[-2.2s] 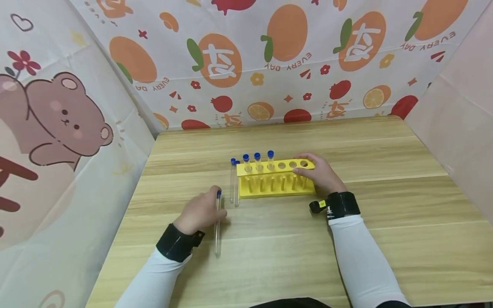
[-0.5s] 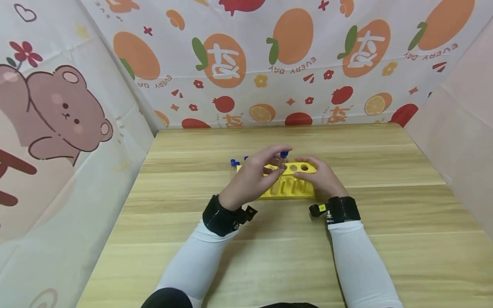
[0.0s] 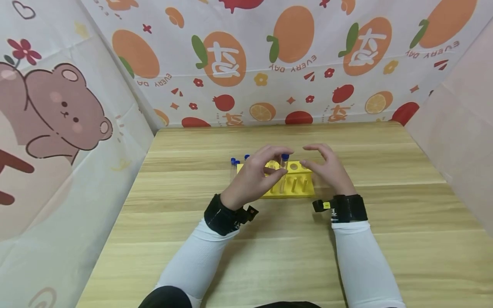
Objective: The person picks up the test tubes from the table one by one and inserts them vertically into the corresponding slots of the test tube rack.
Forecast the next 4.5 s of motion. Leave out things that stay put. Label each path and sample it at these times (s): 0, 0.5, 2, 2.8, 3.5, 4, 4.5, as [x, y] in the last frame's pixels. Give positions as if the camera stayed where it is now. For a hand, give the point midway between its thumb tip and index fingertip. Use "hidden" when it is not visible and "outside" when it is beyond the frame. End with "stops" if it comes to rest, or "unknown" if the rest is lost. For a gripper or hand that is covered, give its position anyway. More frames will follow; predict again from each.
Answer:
clear test tube with blue cap: [283, 173] [281, 172] [292, 154] [292, 150] stops
left hand: [278, 163] [275, 160] [232, 162] [238, 168] stops
right hand: [290, 155] [276, 154] [279, 137] [282, 136] [280, 136] stops

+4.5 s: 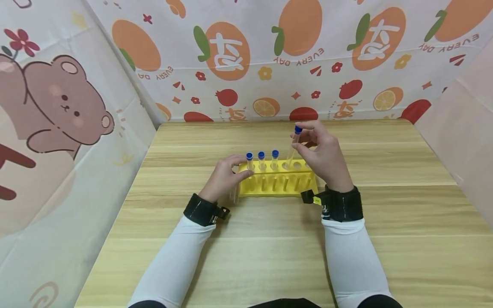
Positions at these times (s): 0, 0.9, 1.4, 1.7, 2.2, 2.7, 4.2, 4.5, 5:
clear test tube with blue cap: [293, 150] [290, 153] [290, 154] [289, 155] [288, 157] [287, 159] [287, 165] stops
right hand: [282, 135] [279, 137] [279, 138] [278, 139] [277, 141] [276, 143] [274, 148] [273, 150] [272, 152]

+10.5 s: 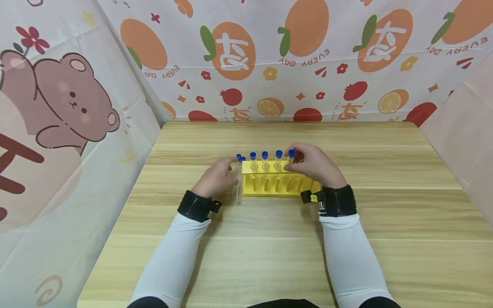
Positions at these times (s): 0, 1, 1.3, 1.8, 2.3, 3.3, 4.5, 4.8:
clear test tube with blue cap: [237, 177] [237, 176] [237, 177] [237, 177] [235, 176] [233, 175] [226, 144] [227, 135]
left hand: [225, 171] [225, 175] [226, 176] [225, 179] [224, 181] [225, 179] [215, 156] [214, 151]

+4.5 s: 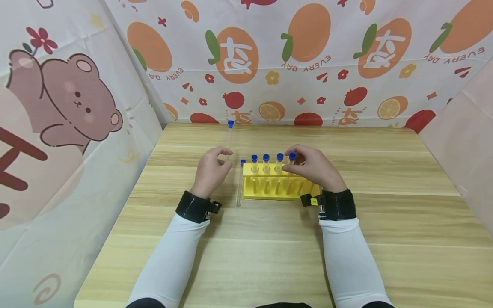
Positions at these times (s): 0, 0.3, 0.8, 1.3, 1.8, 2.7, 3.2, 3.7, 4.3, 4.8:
clear test tube with blue cap: [229, 145] [230, 137] [232, 126] [241, 125] [264, 140] [276, 153] [280, 156] [280, 157] [281, 160] [294, 154]
left hand: [217, 158] [217, 153] [217, 148] [224, 152] [241, 166] [256, 178] [259, 181] [259, 181] [260, 181] [250, 173]
right hand: [271, 163] [270, 158] [273, 150] [279, 144] [269, 147] [269, 143] [273, 139] [270, 142] [270, 143] [286, 136]

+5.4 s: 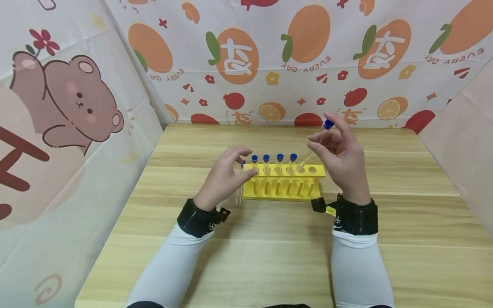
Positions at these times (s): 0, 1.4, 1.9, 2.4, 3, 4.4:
clear test tube with blue cap: [313, 149] [311, 154] [309, 154] [307, 155] stops
left hand: [242, 161] [241, 172] stops
right hand: [306, 128] [300, 134] [298, 133] [295, 134] [293, 135] [291, 138]

